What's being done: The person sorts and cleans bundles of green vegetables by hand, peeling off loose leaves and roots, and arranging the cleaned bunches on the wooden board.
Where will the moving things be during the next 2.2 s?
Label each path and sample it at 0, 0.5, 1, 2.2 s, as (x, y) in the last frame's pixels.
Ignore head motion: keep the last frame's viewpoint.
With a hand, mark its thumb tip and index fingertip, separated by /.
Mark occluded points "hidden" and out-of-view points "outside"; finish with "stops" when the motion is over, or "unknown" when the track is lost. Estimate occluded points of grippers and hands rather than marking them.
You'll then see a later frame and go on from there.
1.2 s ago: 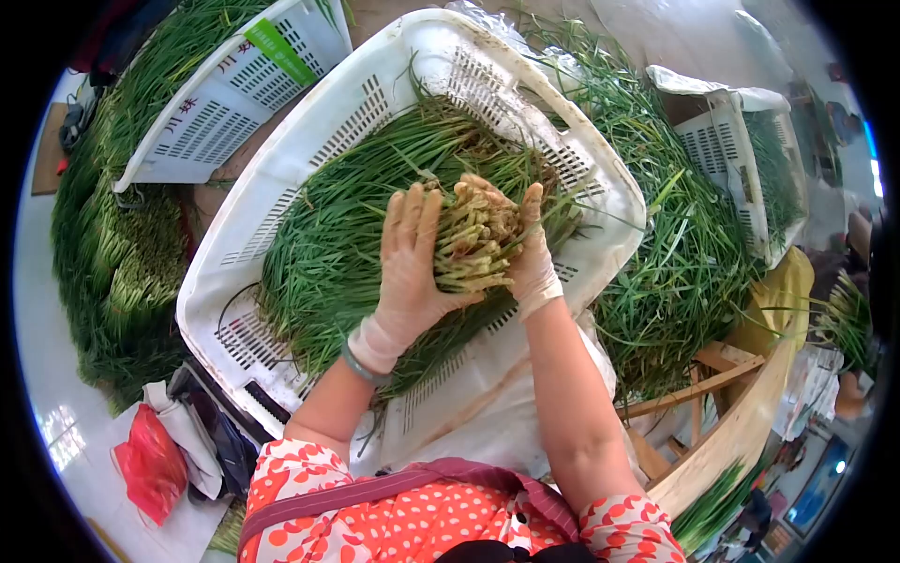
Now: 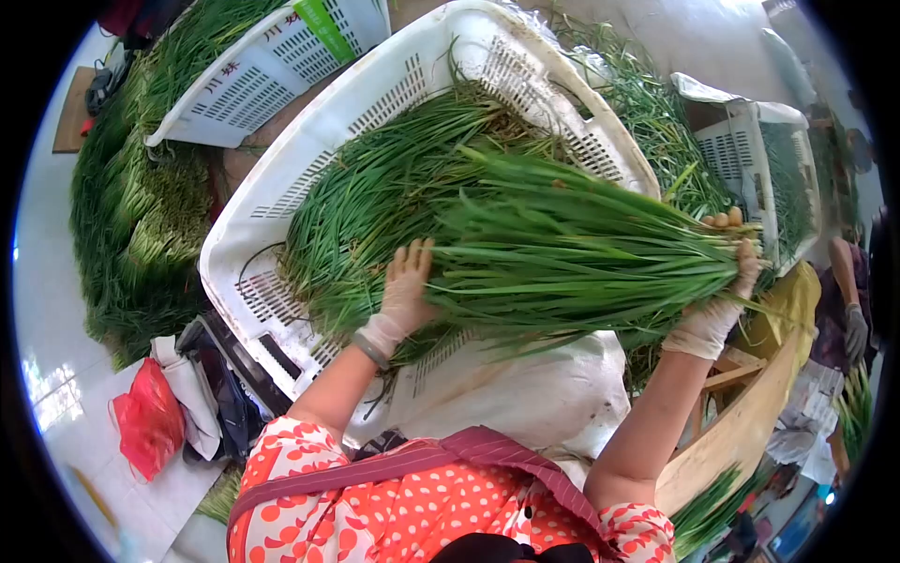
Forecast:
large bunch of green chives: (591, 253) (720, 286) (741, 421) (763, 459)
left hand: (448, 310)/(430, 241) (455, 309)/(452, 260) (710, 491)/(701, 458) (761, 459)/(760, 443)
right hand: (749, 248)/(732, 212) (811, 410)/(811, 389) (731, 500)/(736, 489) (738, 497)/(764, 455)

